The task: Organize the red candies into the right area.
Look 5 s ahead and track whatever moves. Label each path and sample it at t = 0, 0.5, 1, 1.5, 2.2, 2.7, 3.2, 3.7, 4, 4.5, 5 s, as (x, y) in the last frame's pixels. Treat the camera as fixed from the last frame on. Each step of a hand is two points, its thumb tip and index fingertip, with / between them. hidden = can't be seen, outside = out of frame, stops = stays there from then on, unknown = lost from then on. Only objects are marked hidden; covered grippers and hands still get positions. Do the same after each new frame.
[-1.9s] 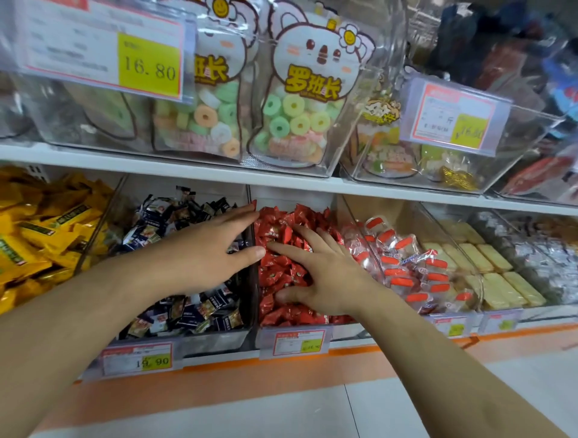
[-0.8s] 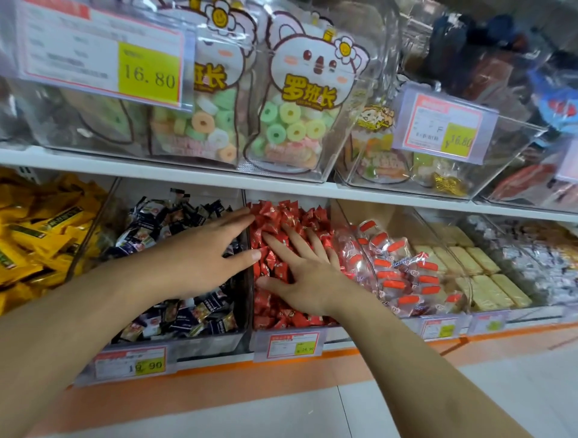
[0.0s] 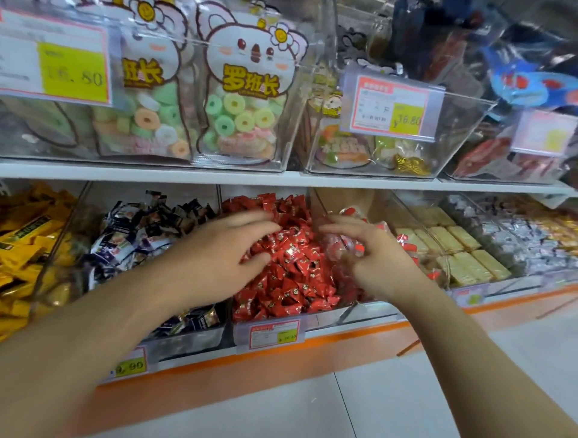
pile of red wrapped candies: (284, 260) (282, 252) (286, 262) (279, 257) (281, 262) (273, 252) (275, 260) (280, 259) (278, 248) stops
pile of navy and white wrapped candies: (149, 253) (149, 253) (149, 253) (149, 253) (149, 253) (149, 253) (149, 253) (149, 253) (149, 253) (149, 253) (159, 268)
left hand: (274, 252)/(286, 217) (317, 290)/(323, 280) (311, 267)/(320, 255) (321, 296)/(329, 272) (309, 262)/(316, 245) (323, 301)/(330, 287) (299, 266)/(305, 259) (321, 267)/(329, 243) (306, 262)/(319, 233) (188, 292)/(200, 252) (186, 295)/(193, 273)
right hand: (340, 252)/(318, 230) (350, 258)/(326, 246) (348, 255)/(327, 246) (349, 255)/(332, 244) (347, 254)/(331, 241) (349, 254)/(331, 241) (347, 254)/(331, 242) (348, 253)/(331, 233) (344, 256)/(326, 237) (263, 252)/(251, 221) (222, 264)/(213, 233)

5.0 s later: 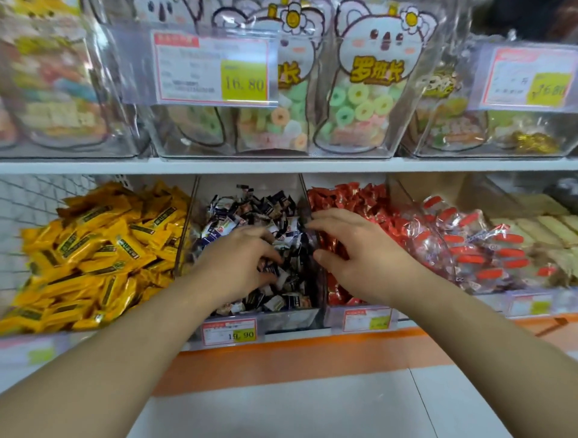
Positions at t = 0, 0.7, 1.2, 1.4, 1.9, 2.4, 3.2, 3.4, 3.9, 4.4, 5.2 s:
left hand: (281, 278)/(285, 258) (306, 296)/(311, 266) (267, 274)/(273, 276) (251, 262)/(259, 264) (301, 305)/(305, 283) (272, 269)/(273, 268) (286, 284)/(287, 275) (281, 270)/(282, 265) (290, 274)/(293, 268) (254, 265)/(278, 261) (195, 255)/(211, 229)
right hand: (317, 250)/(307, 221) (318, 251)/(309, 219) (321, 251)/(310, 219) (321, 252)/(311, 218) (321, 252)/(309, 221) (320, 252)/(310, 219) (320, 253)/(309, 222) (320, 252)/(309, 221) (319, 250)/(309, 220) (314, 249)/(302, 212) (231, 270)/(222, 246)

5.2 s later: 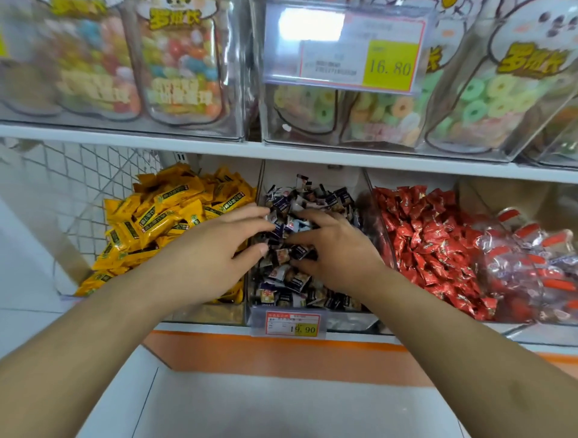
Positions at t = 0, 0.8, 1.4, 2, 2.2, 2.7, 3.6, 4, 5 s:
pile of navy and white wrapped candies: (307, 248) (307, 248) (300, 247) (293, 250) (292, 251) (293, 247) (300, 251) (297, 251) (272, 247)
pile of yellow wrapped candies: (172, 226) (172, 226) (172, 226) (172, 226) (172, 226) (172, 226) (172, 226) (172, 226) (189, 238)
left hand: (267, 243)/(281, 219) (265, 245)/(276, 224) (267, 243)/(276, 224) (264, 241)/(273, 232) (265, 241)/(272, 231) (265, 243)/(272, 239) (263, 244)/(270, 245) (265, 243)/(272, 244) (209, 250)/(218, 203)
right hand: (291, 262)/(283, 237) (301, 286)/(285, 277) (276, 284)/(260, 256) (310, 282)/(308, 273) (311, 279)/(303, 265) (272, 308)/(257, 292) (298, 253)/(296, 237) (297, 250)/(287, 232) (305, 238)/(282, 207)

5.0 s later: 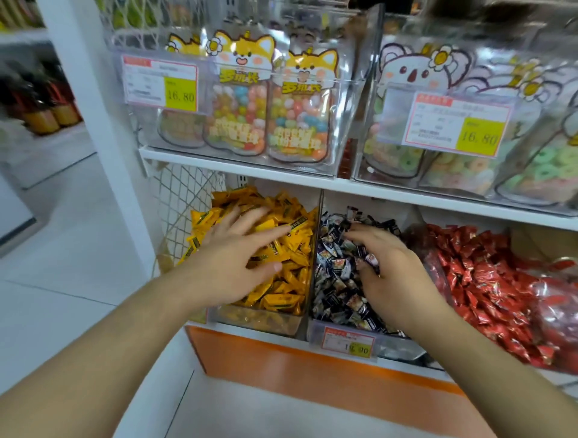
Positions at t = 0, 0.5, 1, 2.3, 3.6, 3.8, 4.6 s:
left hand: (282, 264)/(293, 224) (288, 247)/(288, 210) (288, 246)/(293, 206) (281, 264)/(295, 216) (275, 264)/(289, 217) (263, 278)/(283, 219) (297, 270)/(293, 227)
right hand: (364, 263)/(345, 233) (356, 274)/(340, 241) (351, 276)/(339, 240) (355, 277)/(342, 240) (301, 279)/(287, 250) (302, 281)/(287, 253) (300, 283)/(290, 229)

